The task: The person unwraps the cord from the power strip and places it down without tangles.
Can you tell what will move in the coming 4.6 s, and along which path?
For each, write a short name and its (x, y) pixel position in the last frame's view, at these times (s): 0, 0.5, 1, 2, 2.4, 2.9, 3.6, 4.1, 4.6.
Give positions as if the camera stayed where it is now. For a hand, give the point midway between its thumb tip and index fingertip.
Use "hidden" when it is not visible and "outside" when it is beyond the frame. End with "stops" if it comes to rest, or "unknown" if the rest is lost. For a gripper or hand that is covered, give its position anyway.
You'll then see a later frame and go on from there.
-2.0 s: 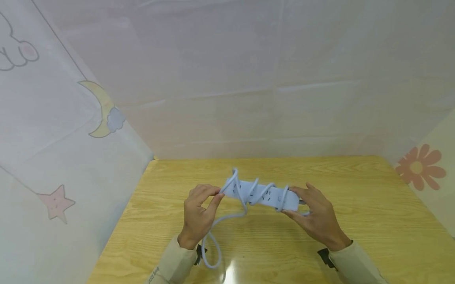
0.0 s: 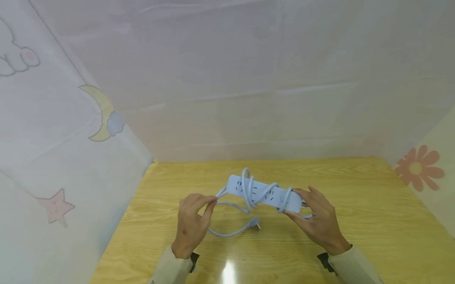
left hand: (221, 203) (223, 220) (236, 217) (253, 214) (237, 209) (233, 212) (229, 220) (226, 220) (223, 215)

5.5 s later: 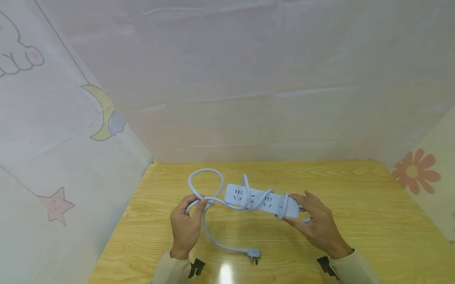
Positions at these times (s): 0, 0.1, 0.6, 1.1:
white power strip with cord: (262, 201) (261, 201) (259, 209) (257, 214)
left hand: (210, 200) (208, 200) (199, 195) (196, 194)
right hand: (294, 208) (294, 208) (291, 213) (288, 216)

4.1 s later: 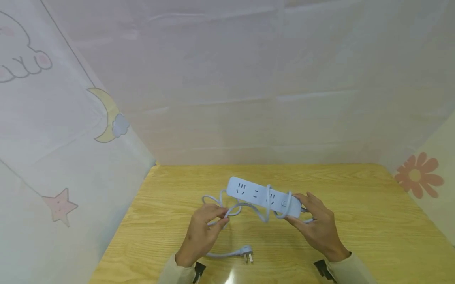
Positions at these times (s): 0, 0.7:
left hand: (234, 219) (227, 212)

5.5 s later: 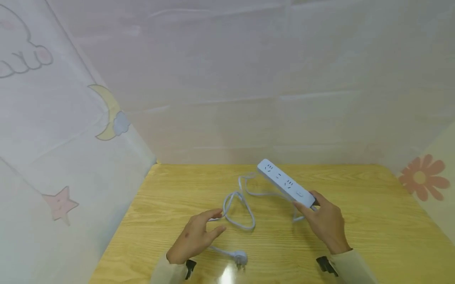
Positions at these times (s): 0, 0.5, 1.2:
white power strip with cord: (286, 183) (290, 191) (291, 202)
right hand: (305, 198) (310, 205) (314, 220)

